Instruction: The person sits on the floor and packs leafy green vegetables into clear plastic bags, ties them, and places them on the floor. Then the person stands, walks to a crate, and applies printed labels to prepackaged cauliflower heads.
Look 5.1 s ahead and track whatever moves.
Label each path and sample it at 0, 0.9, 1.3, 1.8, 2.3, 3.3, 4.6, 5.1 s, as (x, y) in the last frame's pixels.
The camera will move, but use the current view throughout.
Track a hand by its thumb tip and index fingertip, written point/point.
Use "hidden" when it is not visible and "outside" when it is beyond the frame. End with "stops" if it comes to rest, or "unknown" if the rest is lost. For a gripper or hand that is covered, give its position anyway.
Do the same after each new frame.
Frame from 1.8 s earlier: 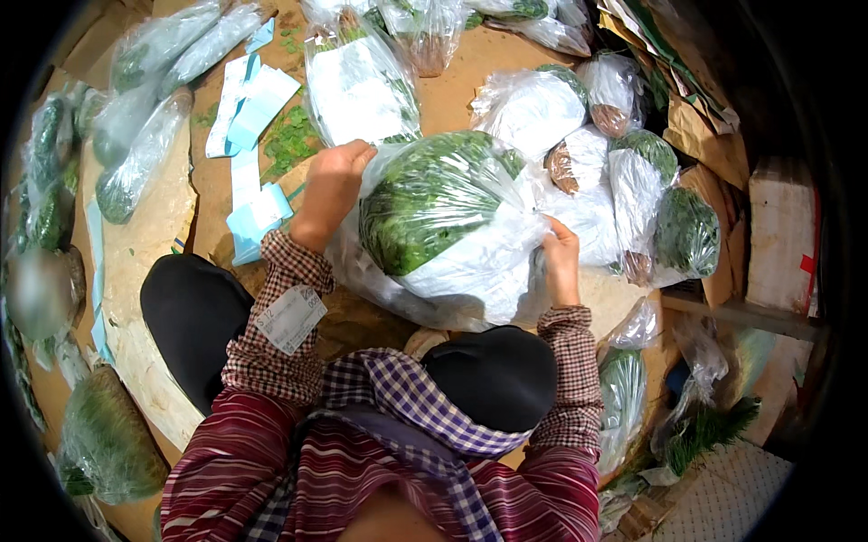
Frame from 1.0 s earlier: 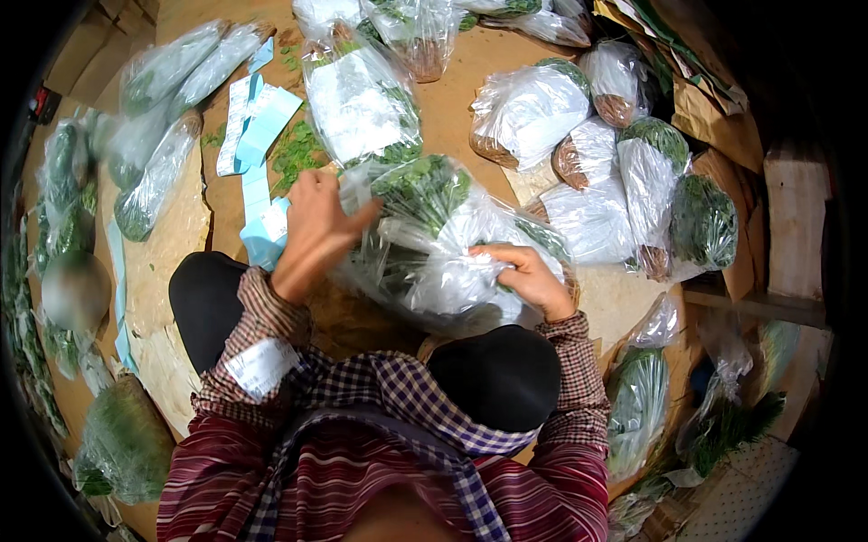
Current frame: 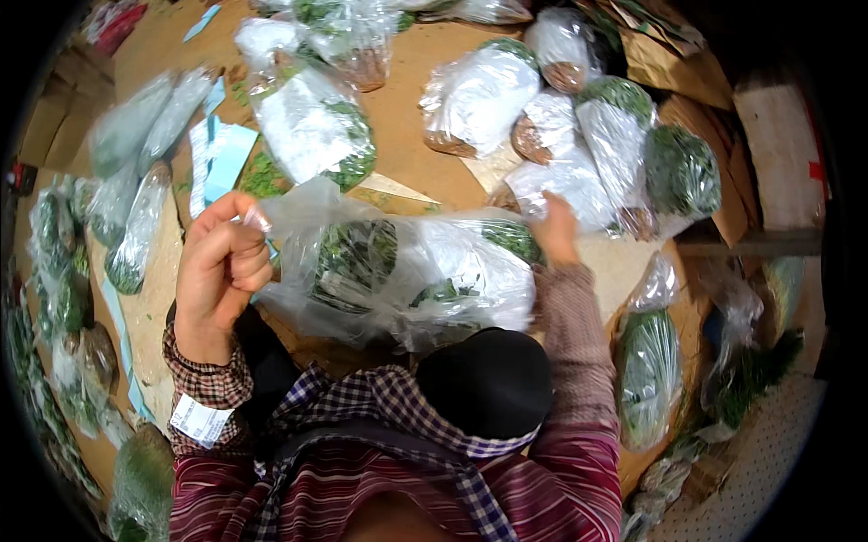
large clear plastic bag of leafy greens: (404, 271) (391, 235) (391, 235) (391, 235) (391, 235) (384, 285) (401, 248) (414, 228)
plastic-wrapped bundle of leafy greens: (138, 230) (138, 230) (137, 238) (63, 248) (571, 123) (430, 187) (369, 191) (385, 161)
left hand: (254, 233)/(252, 224) (167, 247)/(160, 247) (150, 257)/(149, 256) (56, 187)/(56, 186) unknown
right hand: (530, 219)/(539, 198) (563, 220)/(570, 209) (605, 233)/(620, 227) (167, 148)/(124, 58) (621, 40)/(618, 15) (484, 216)/(460, 172) (541, 198)/(506, 161) (503, 220)/(505, 235)

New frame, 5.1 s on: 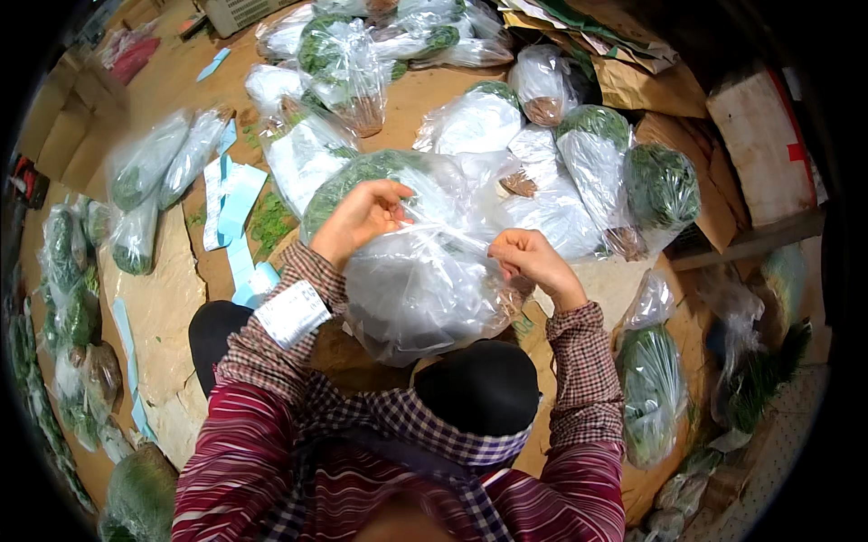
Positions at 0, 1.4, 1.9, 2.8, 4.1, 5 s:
large clear plastic bag of leafy greens: (414, 257) (421, 263) (395, 246) (377, 254) (377, 254) (402, 250)
long blue-backed strip of printed labels: (235, 217) (235, 217) (235, 217) (231, 237) (225, 212) (168, 270)
left hand: (401, 196)/(413, 189) (378, 180)/(379, 175) (171, 175)/(172, 177) (254, 274)/(247, 254) (230, 248)/(237, 227) (145, 283)/(151, 288)
right hand: (492, 247)/(495, 260) (487, 291)/(484, 291) (431, 238)/(430, 231) (362, 246)/(360, 241) (366, 192)/(345, 181) (450, 216)/(450, 218)

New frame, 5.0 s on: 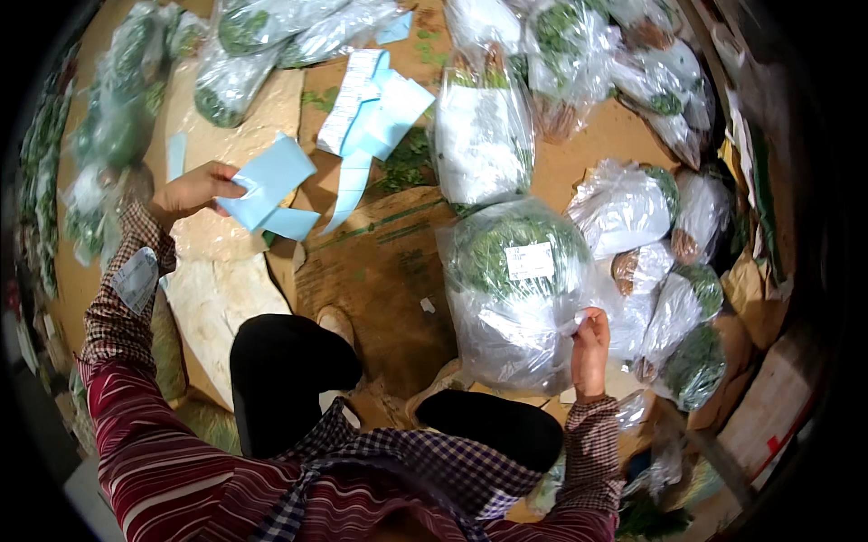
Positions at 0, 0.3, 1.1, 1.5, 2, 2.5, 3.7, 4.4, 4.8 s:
large clear plastic bag of leafy greens: (522, 291) (537, 299) (383, 270) (120, 69) (89, 125) stops
long blue-backed strip of printed labels: (278, 183) (228, 201) (186, 322) (114, 320) hidden hidden hidden hidden hidden
white printed label sticker: (529, 260) (533, 267) (226, 193) hidden hidden hidden hidden hidden hidden
left hand: (243, 193)/(248, 196) (103, 353)/(103, 356) (221, 502)/(221, 509) (138, 428)/(144, 435) unknown
right hand: (580, 316)/(580, 318) (570, 377)/(577, 359) (210, 268)/(229, 241) unknown

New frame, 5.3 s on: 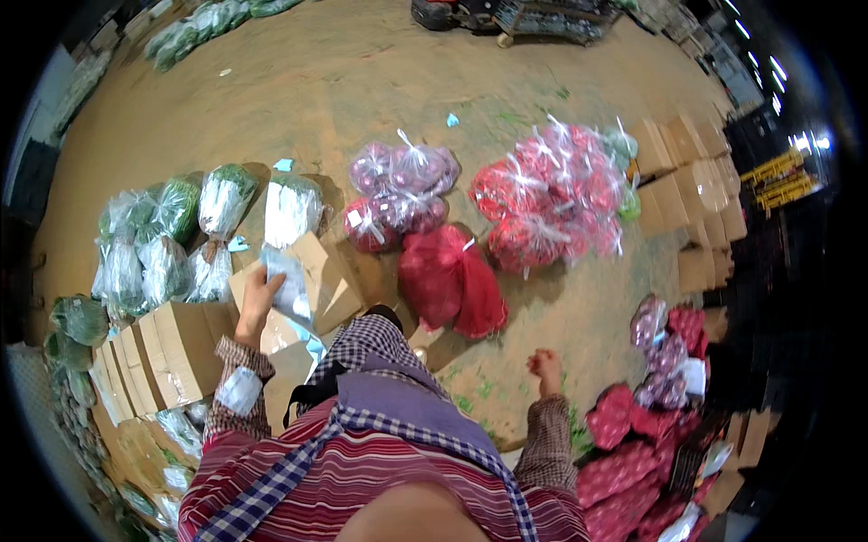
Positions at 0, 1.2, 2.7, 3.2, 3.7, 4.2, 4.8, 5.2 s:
long blue-backed strip of printed labels: (292, 295) (201, 58) (108, 54) (93, 58) (88, 56) (95, 46) (107, 29) (118, 14)
left hand: (281, 279)/(284, 272) (192, 53)/(193, 56) (110, 56)/(110, 59) (92, 63)/(94, 63) (88, 64)/(89, 64) (94, 49)/(96, 48) (104, 33)/(106, 31) (118, 13)/(120, 12)
right hand: (534, 353)/(532, 351) (362, 85)/(366, 89) (108, 46)/(107, 50) (95, 49)/(94, 52) (89, 50)/(88, 51) (97, 42)/(96, 45) (116, 24)/(118, 24) (147, 21)/(148, 22)

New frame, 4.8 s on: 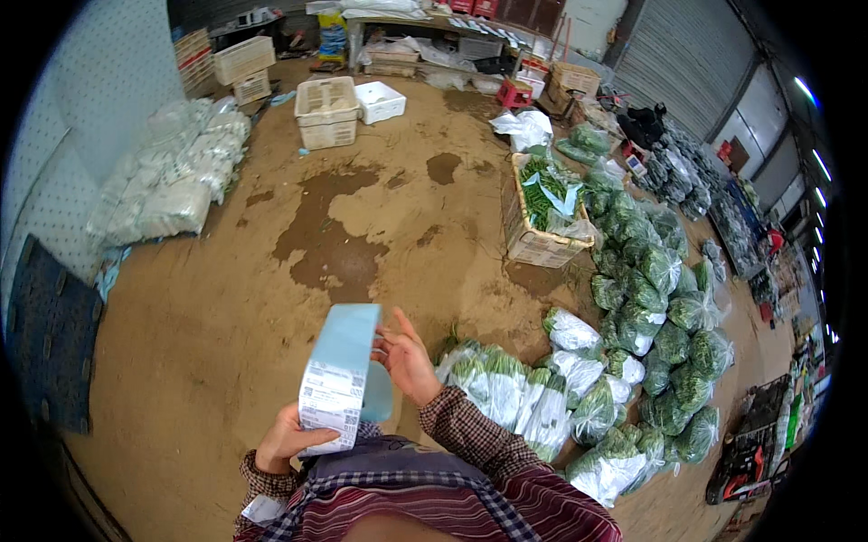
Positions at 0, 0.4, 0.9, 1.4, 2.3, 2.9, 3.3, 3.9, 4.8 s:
long blue-backed strip of printed labels: (339, 377) (369, 182) (433, 91) (448, 58) (440, 48) (439, 46) (429, 80) (460, 112) (450, 115)
black plastic basket: hidden hidden (497, 65) (497, 65) (497, 65) hidden hidden (498, 69) (476, 66)
left hand: (338, 433)/(340, 403) (376, 184)/(379, 172) (438, 92)/(437, 91) (452, 58)/(452, 58) (441, 47)/(438, 47) (440, 45)/(439, 47) (455, 72)/(450, 74) (499, 89)/(497, 92) (485, 89)/(484, 94)
right hand: (392, 336)/(389, 314) (485, 337)/(483, 340) (500, 203)/(498, 207) (494, 148)/(493, 151) (482, 70)/(481, 71) (496, 80)/(495, 82) (488, 78)/(488, 78) (492, 81)/(493, 80) (477, 70)/(477, 69)

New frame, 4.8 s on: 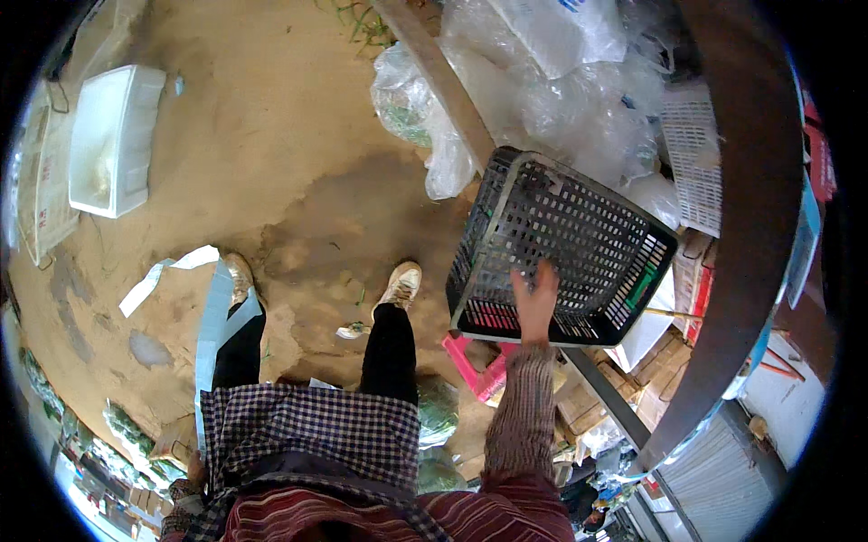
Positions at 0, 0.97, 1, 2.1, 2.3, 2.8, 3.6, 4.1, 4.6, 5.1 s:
long blue-backed strip of printed labels: (214, 318) (167, 408) (159, 404) outside (111, 512) hidden hidden hidden hidden hidden
black plastic basket: (559, 251) (87, 234) (51, 237) (27, 309) (40, 298) (78, 300) (22, 302) hidden hidden hidden
left hand: (210, 460)/(208, 452) (167, 467)/(171, 464) (161, 477)/(164, 472) unknown
right hand: (518, 272)/(539, 260) (38, 217)/(57, 212) unknown

